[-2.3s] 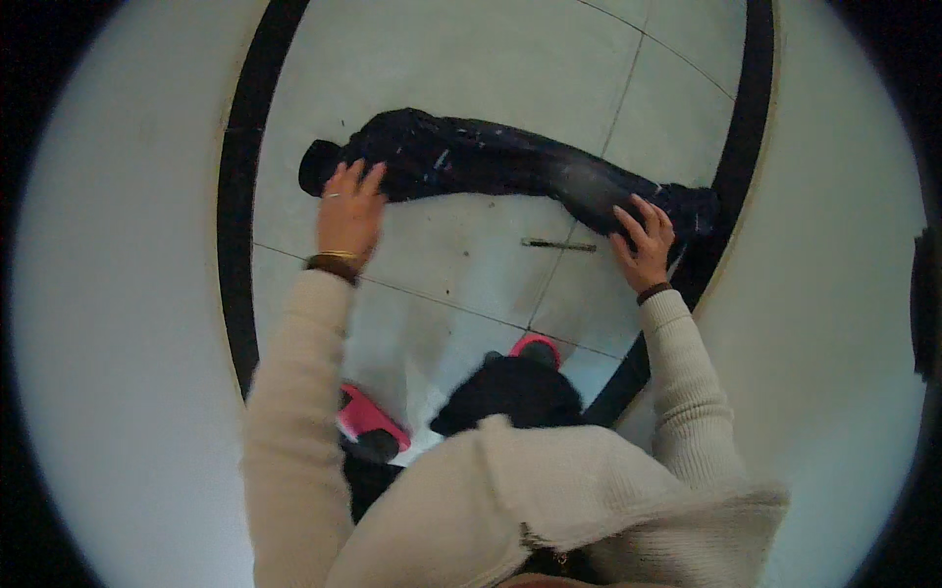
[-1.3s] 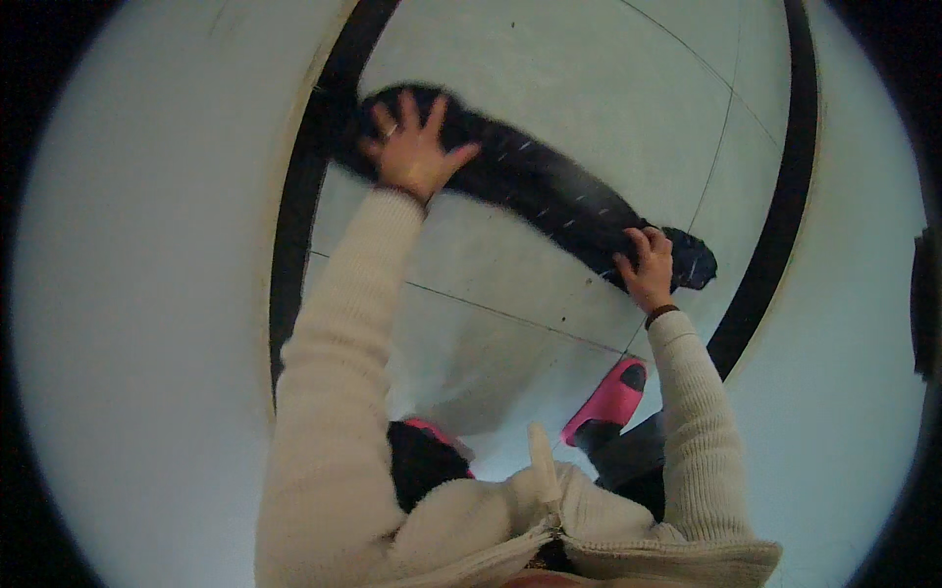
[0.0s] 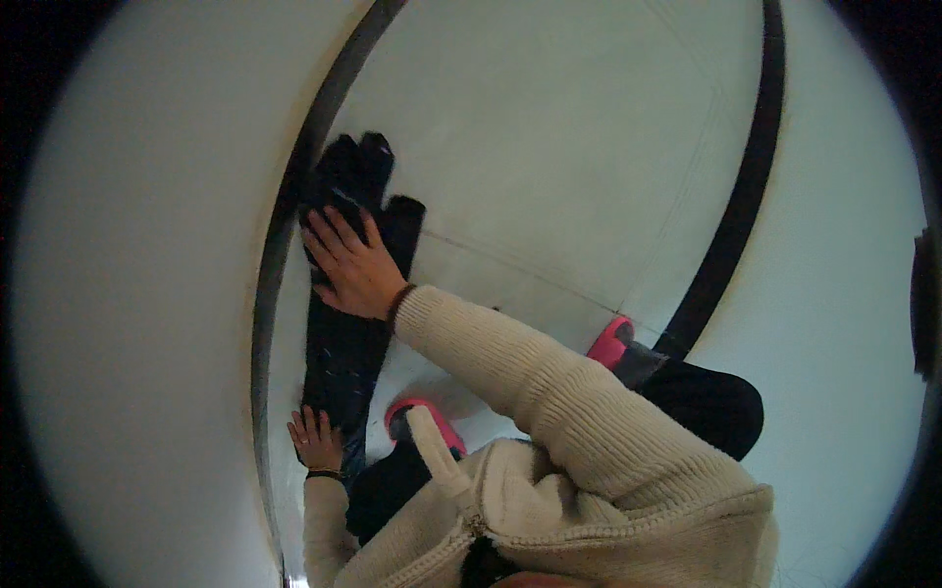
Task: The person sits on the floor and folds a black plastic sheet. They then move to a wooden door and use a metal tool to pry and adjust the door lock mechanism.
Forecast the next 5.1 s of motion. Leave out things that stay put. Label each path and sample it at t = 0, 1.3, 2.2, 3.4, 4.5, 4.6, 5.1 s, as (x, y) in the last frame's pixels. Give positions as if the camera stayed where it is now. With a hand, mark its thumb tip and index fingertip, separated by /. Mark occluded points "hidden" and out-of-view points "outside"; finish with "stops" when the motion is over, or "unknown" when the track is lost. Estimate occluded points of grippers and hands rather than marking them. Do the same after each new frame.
dark patterned cloth: (350, 316) (567, 115) (566, 256) (452, 424) (524, 379) (467, 371) (380, 419)
left hand: (333, 424)/(321, 407) (499, 167)/(524, 128) (477, 245)/(511, 226) (392, 412)/(422, 405) (542, 346)/(575, 325) (453, 311)/(484, 280) (311, 388)/(299, 339)
right hand: (319, 286)/(307, 231) (609, 54)/(634, 32) (607, 258)/(635, 244) (496, 426)/(539, 414) (503, 443)/(512, 446) (485, 430)/(494, 431) (442, 450)/(459, 443)

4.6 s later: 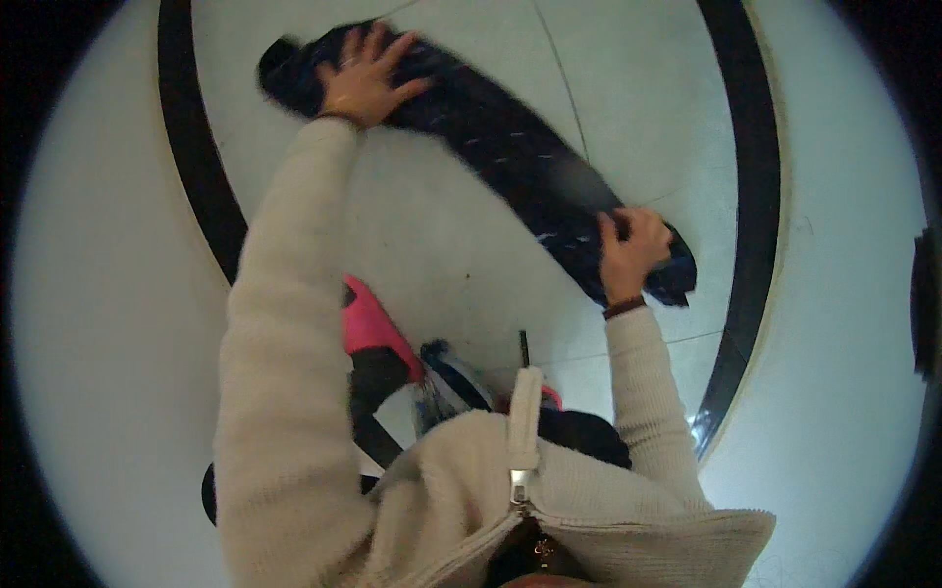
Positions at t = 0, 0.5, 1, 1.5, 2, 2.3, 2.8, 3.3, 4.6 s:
dark patterned cloth: (497, 140) (459, 264) (466, 260) (456, 249) (449, 244) (434, 262) (469, 335) (451, 353) (431, 408)
left hand: (425, 91)/(417, 43) (377, 267)/(340, 225) (377, 264)/(337, 210) (374, 249)/(336, 198) (368, 239)/(328, 189) (371, 258)/(326, 208) (418, 364)/(377, 335) (452, 471)/(450, 447) (518, 440)/(506, 420)
right hand: (606, 222)/(622, 219) (557, 275)/(575, 255) (564, 279)/(582, 246) (556, 270)/(574, 239) (560, 259)/(577, 227) (562, 250)/(575, 230) (569, 329)/(565, 314) (577, 324)/(571, 309) (594, 444)/(591, 418)

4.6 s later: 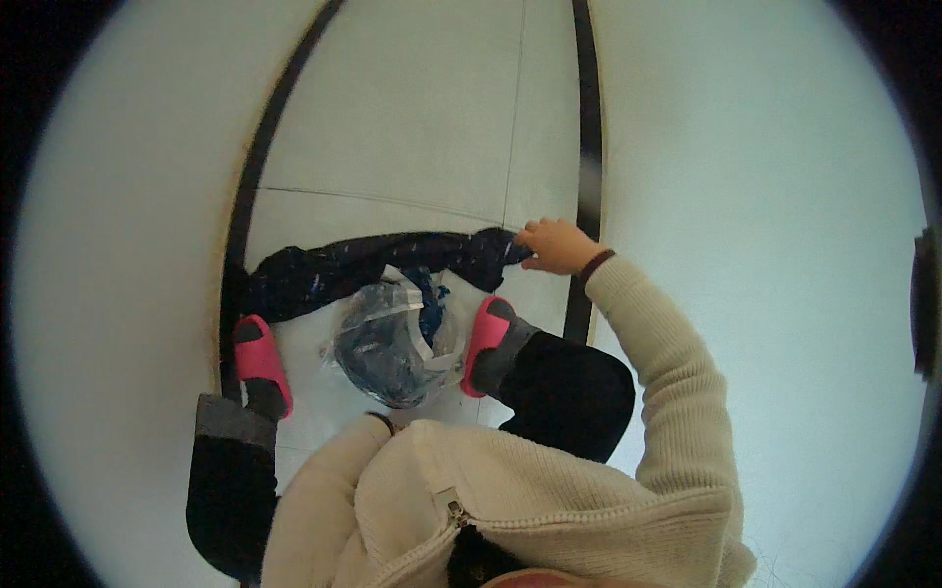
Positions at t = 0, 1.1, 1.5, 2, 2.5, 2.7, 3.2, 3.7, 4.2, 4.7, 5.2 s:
metal utility knife: hidden hidden hidden hidden (418, 457) (396, 443) (445, 437) (461, 437) (447, 417) (401, 400) hidden
left hand: (393, 423)/(377, 408) (261, 494)/(239, 438) (268, 497)/(248, 436) (291, 489)/(278, 443) (391, 485)/(385, 448) (373, 457)/(370, 436) (398, 451)/(384, 446) (421, 457)/(406, 468) (422, 444)/(418, 438) (363, 396)/(343, 364) (160, 376)/(157, 372)
right hand: (527, 265)/(523, 242) (481, 325)/(489, 317) (440, 293)/(450, 296) (441, 316)/(449, 306) (405, 453)/(401, 432) (394, 426)/(374, 416) (425, 418)/(400, 420) (440, 430)/(421, 439) (428, 435)/(414, 427) (406, 416)/(403, 401) (420, 419)/(420, 394)

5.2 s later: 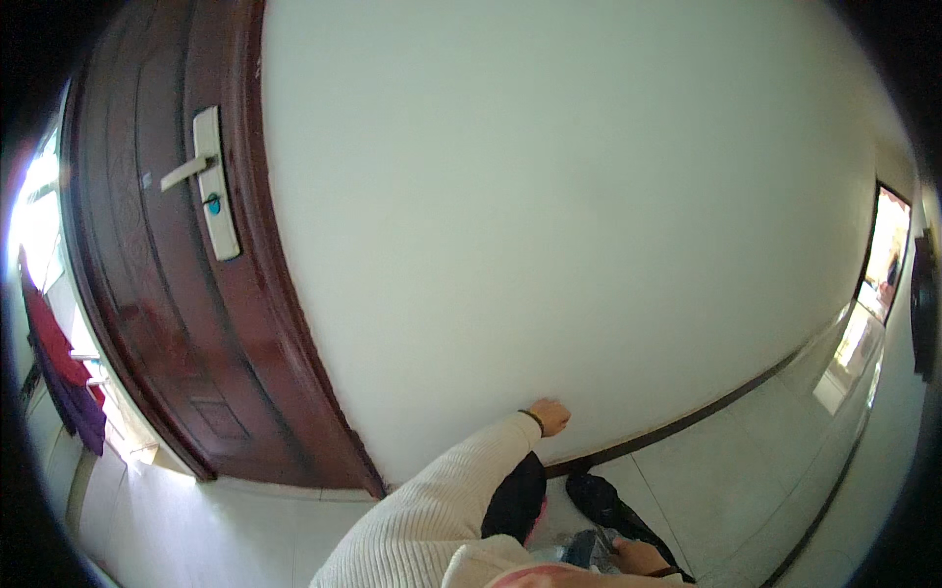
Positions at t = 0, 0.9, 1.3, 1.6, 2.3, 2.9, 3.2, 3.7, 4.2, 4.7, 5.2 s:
metal utility knife: hidden hidden (619, 547) (667, 517) (636, 404) (569, 391) (527, 369) (423, 457) (428, 505) (417, 505) (419, 508)
left hand: (570, 421)/(565, 420) (559, 451)/(551, 446) (571, 433)/(567, 429) (522, 430)/(515, 419) (315, 389)/(305, 406) (349, 413)/(329, 403) (344, 408)/(318, 385) (339, 422)/(322, 412) (377, 488)/(379, 498) (379, 490)/(376, 498) (382, 495)/(380, 501)
right hand: (611, 558)/(622, 554) (612, 566)/(623, 561) (625, 558)/(631, 553) (664, 527)/(669, 523) (638, 417)/(643, 408) (573, 403)/(576, 391) (527, 379)/(530, 367) (437, 459)/(435, 454) (444, 498)/(446, 494) (436, 499)/(438, 496) (435, 500)/(438, 498)

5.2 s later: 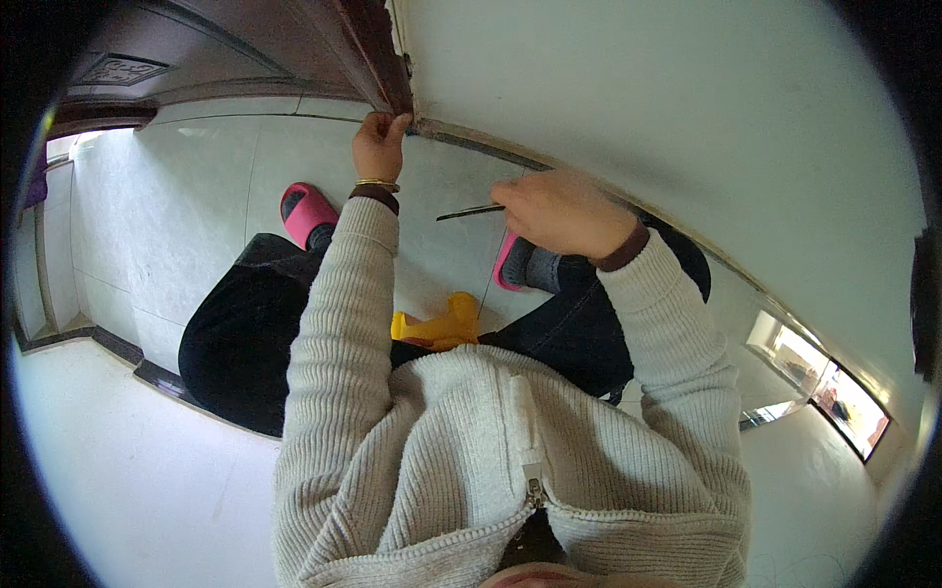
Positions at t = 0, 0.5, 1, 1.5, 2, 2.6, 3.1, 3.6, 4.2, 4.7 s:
metal utility knife: (475, 210) (472, 207) (473, 203) (471, 201) (470, 198) (463, 200) (470, 197) (452, 156) (437, 137) (439, 139)
strip of blue film: hidden hidden hidden hidden (413, 155) (415, 183) (421, 184) (424, 180) (428, 190) (428, 190)
left hand: (403, 119)/(394, 125) (399, 112)/(409, 110) (398, 113)/(401, 116) (402, 133)/(399, 137) (416, 190)/(417, 193) (418, 248)/(418, 247) (421, 265)/(417, 262) (426, 267)/(425, 262) (428, 279)/(425, 274) (427, 282)/(425, 277)
right hand: (511, 213)/(515, 205) (508, 210)/(513, 200) (508, 204)/(511, 195) (507, 200)/(511, 193) (506, 198)/(510, 189) (501, 198)/(505, 190) (506, 197)/(506, 187) (469, 166)/(467, 151) (450, 152)/(447, 139) (452, 156)/(449, 143)

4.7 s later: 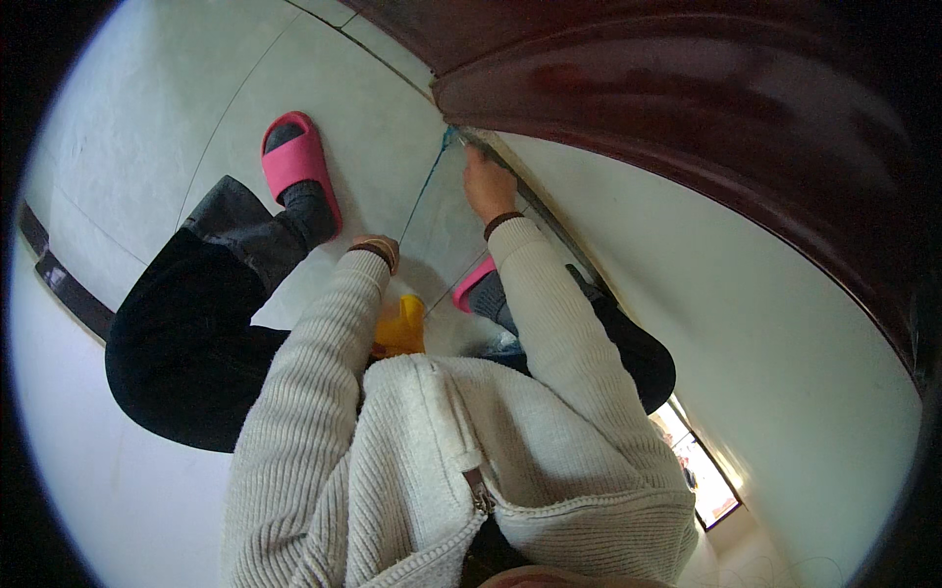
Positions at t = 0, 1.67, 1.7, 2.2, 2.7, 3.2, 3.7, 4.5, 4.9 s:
metal utility knife: (467, 143) (461, 156) (461, 156) (490, 168) (490, 195) (523, 229) (749, 300) hidden hidden
strip of blue film: (425, 182) (417, 187) (419, 187) (419, 188) (426, 176) (421, 178) (415, 180) (430, 188) (402, 228)
left hand: (387, 271)/(384, 263) (374, 266)/(370, 259) (373, 266)/(370, 260) (388, 212)/(384, 203) (412, 190)/(405, 174) (492, 93)/(482, 63) (410, 139)/(403, 117) (417, 206)/(406, 194) (415, 254)/(406, 237)
right hand: (471, 166)/(473, 151) (472, 177)/(472, 165) (470, 177)/(469, 164) (501, 181)/(503, 175) (502, 214)/(503, 195) (514, 237)/(520, 212) (711, 366)/(763, 309) unknown

